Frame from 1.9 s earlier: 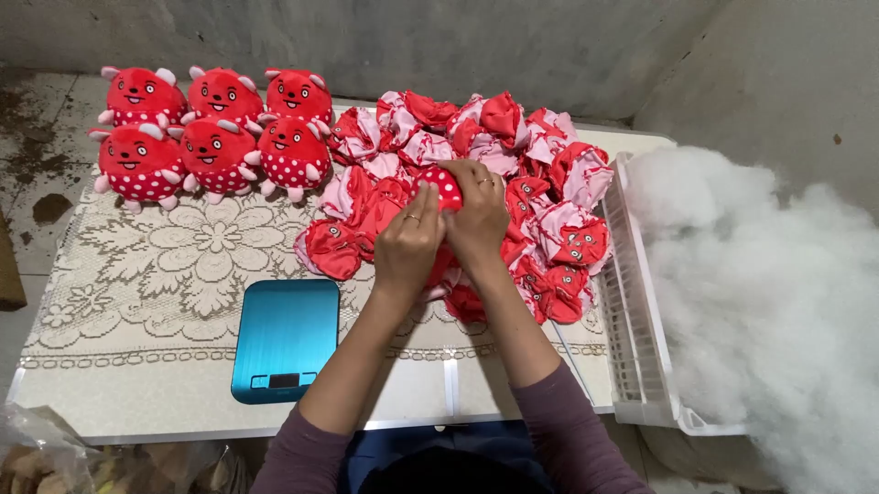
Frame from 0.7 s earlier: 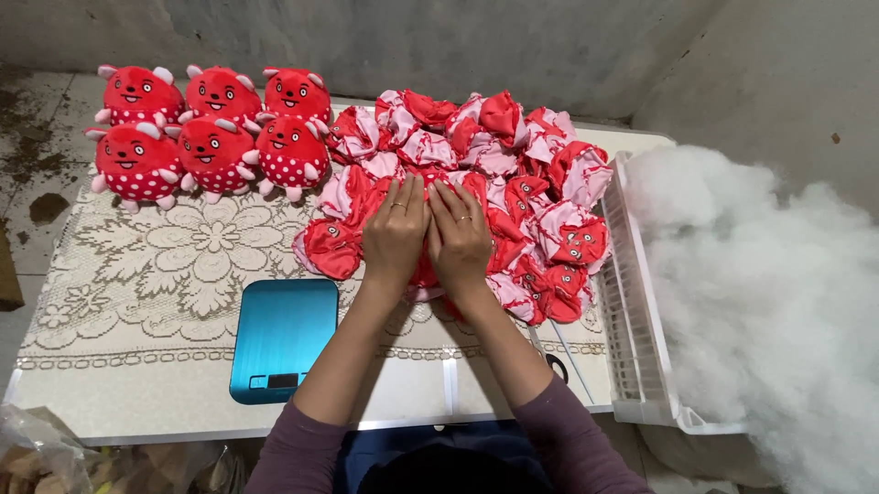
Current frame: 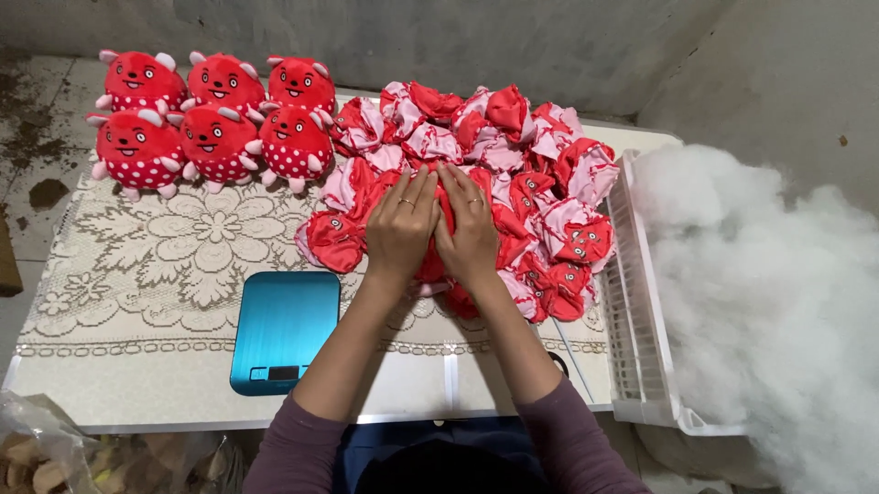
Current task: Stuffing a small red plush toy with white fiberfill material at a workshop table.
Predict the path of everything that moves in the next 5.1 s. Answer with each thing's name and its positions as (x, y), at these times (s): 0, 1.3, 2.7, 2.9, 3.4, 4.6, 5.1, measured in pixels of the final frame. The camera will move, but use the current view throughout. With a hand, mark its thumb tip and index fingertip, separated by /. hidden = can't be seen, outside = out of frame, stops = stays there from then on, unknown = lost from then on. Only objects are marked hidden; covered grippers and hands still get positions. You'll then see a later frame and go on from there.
red polka-dot plush toy: (427, 203) (443, 199) (430, 202) (430, 201) (388, 186) (424, 236) (425, 235)
tuft of white fiberfill: hidden hidden hidden hidden (447, 216) (452, 200) (459, 184)
left hand: (432, 195)/(433, 176) (432, 220)/(445, 163) (412, 208)/(419, 158) (422, 214)/(430, 163) (365, 171)/(373, 128) (438, 215)/(449, 206) (436, 217)/(445, 207)
right hand: (439, 209)/(438, 168) (448, 207)/(457, 173) (432, 210)/(426, 185) (436, 202)/(429, 194) (472, 179)/(465, 163) (443, 206)/(448, 192) (490, 191)/(466, 172)

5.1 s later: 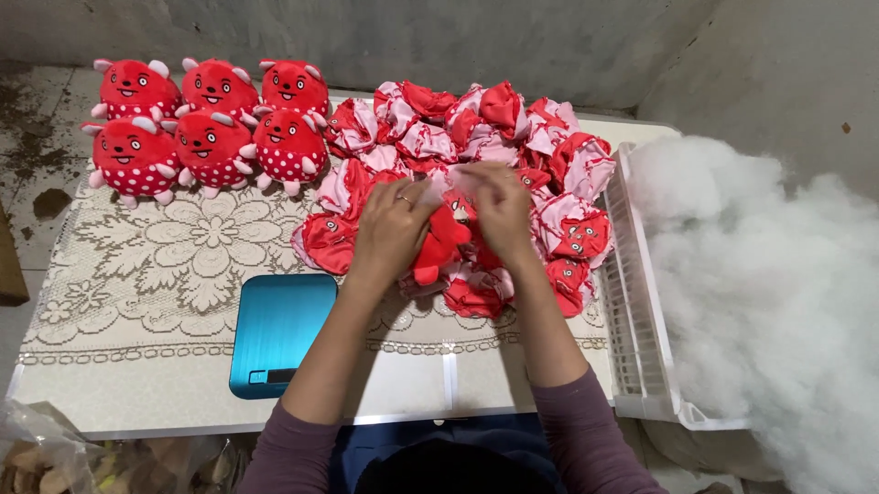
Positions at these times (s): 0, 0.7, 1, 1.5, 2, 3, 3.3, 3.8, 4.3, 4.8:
red polka-dot plush toy: (419, 235) (402, 222) (406, 229) (394, 226) (427, 249) (418, 243) (423, 237) (423, 220) (439, 201) (437, 198)
tuft of white fiberfill: (450, 182) (456, 221) (469, 172) (451, 219) hidden hidden (477, 191) (410, 210) (360, 260) (360, 260)
left hand: (429, 216)/(438, 205) (378, 202)/(384, 187) (392, 207)/(391, 202) (383, 202)/(380, 202) (441, 226)/(436, 211) (428, 226)/(429, 217) (423, 222)/(418, 223) (411, 192)/(411, 186) (447, 213)/(448, 203) (441, 208)/(438, 202)
right hand: (482, 188)/(458, 170) (461, 230)/(454, 200) (477, 176)/(482, 167) (463, 251)/(453, 239) (423, 213)/(427, 197) (444, 226)/(420, 219) (469, 185)/(468, 178) (427, 227)/(411, 208) (450, 186)/(461, 161) (452, 208)/(448, 163)

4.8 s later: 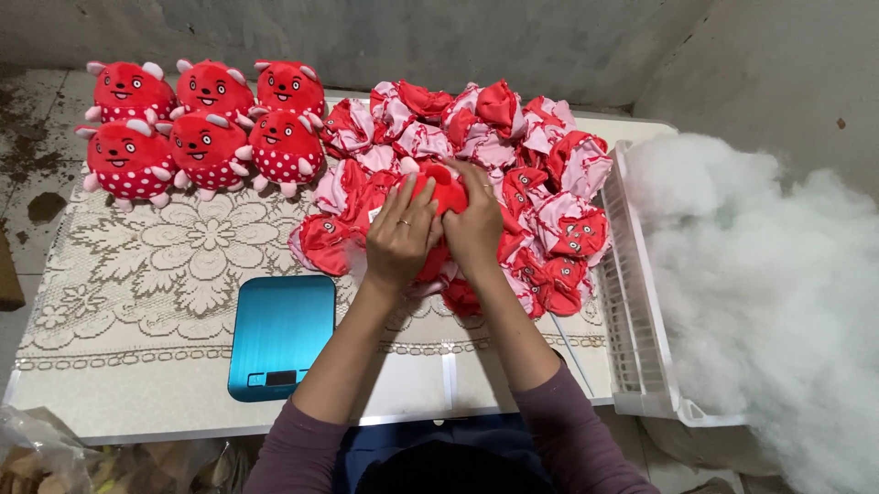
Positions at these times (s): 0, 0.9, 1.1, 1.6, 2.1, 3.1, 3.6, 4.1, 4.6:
red polka-dot plush toy: (434, 199) (423, 197) (419, 196) (425, 197) (425, 191) (437, 176) (434, 177) (438, 172) (441, 177)
left hand: (437, 209)/(435, 203) (419, 208)/(412, 158) (418, 197)/(413, 152) (430, 195)/(410, 159) (428, 197)/(412, 162) (433, 198)/(382, 161) (424, 200)/(407, 175) (432, 194)/(416, 156) (420, 205)/(414, 168)
right hand: (449, 209)/(445, 164) (449, 206)/(435, 160) (436, 205)/(423, 177) (441, 203)/(445, 171) (438, 194)/(435, 174) (427, 182)/(459, 161) (423, 196)/(450, 159) (417, 197)/(433, 168) (423, 184)/(446, 153)

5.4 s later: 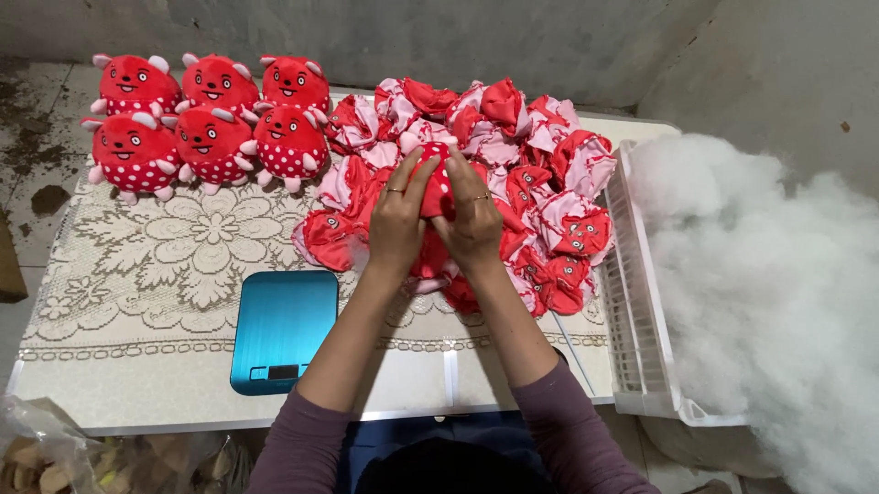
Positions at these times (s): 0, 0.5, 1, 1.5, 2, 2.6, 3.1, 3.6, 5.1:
red polka-dot plush toy: (433, 182) (431, 188) (430, 181) (435, 187) (382, 166) (383, 189) (403, 197) (416, 197) (443, 189)
tuft of white fiberfill: (360, 255) (360, 255) (360, 255) (360, 255) (405, 234) (416, 238) (401, 204) (419, 206) hidden
left hand: (419, 196)/(435, 162) (416, 195)/(434, 167) (429, 204)/(431, 151) (436, 210)/(435, 160) (346, 186)/(339, 120) (345, 190)/(336, 122) (388, 199)/(365, 142) (417, 202)/(403, 161) (442, 204)/(441, 175)
right hand: (439, 193)/(450, 168) (443, 210)/(439, 145) (445, 202)/(444, 154) (450, 189)/(441, 155) (420, 219)/(426, 206) (433, 236)/(426, 230) (407, 226)/(407, 219) (428, 210)/(426, 200) (443, 178)/(449, 148)

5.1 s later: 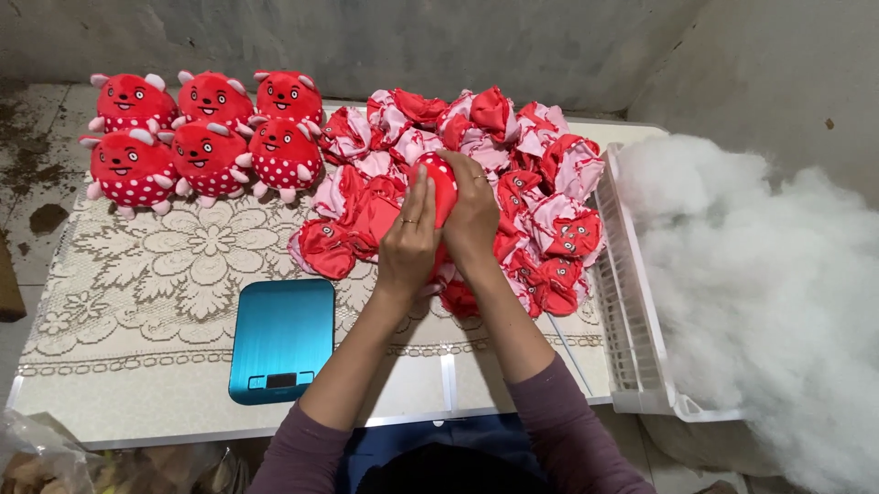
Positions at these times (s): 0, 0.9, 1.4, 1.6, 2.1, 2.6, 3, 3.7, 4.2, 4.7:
red polka-dot plush toy: (434, 193) (431, 199) (429, 187) (434, 193) (428, 192) (427, 191) (425, 190) (435, 184) (412, 198) (423, 198)
left hand: (434, 209)/(432, 180) (439, 210)/(434, 181) (415, 200)/(400, 160) (420, 214)/(435, 186) (415, 202)/(423, 167) (437, 203)/(360, 169) (411, 208)/(415, 171) (444, 245)/(436, 176) (408, 203)/(415, 178) (413, 210)/(408, 171)
right hand: (433, 183)/(439, 154) (432, 188)/(428, 163) (429, 197)/(433, 160) (428, 187)/(445, 157) (435, 199)/(426, 158) (434, 195)/(458, 192) (427, 202)/(448, 184) (465, 189)/(448, 170) (447, 231)/(425, 177) (440, 219)/(429, 196)

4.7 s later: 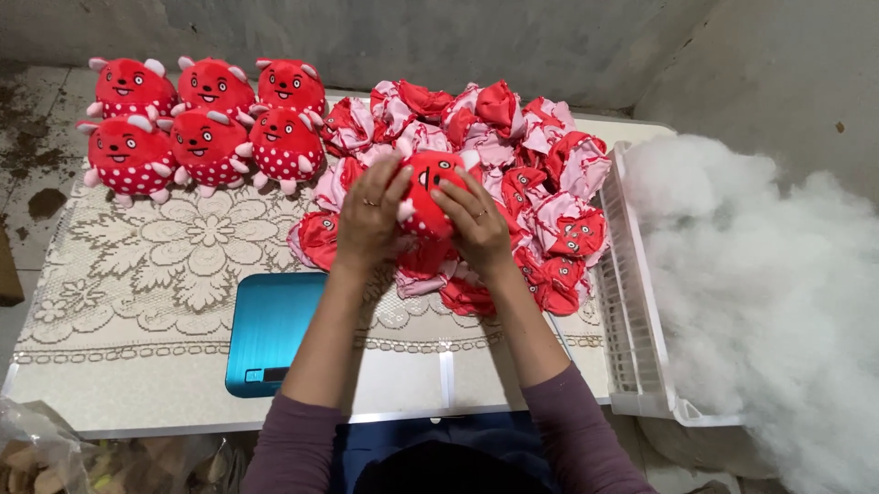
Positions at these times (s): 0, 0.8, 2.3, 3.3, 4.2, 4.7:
red polka-dot plush toy: (427, 193) (423, 192) (424, 189) (425, 189) (414, 200) (410, 199)
left hand: (416, 205)/(412, 165) (409, 193)/(419, 178) (412, 208)/(425, 196) (415, 196)/(424, 187) (402, 192)/(418, 175) (393, 199)/(406, 185)
right hand: (443, 216)/(433, 192) (437, 203)/(426, 184) (457, 204)/(436, 184) (428, 223)/(434, 188) (433, 245)/(415, 211) (407, 244)/(404, 216)

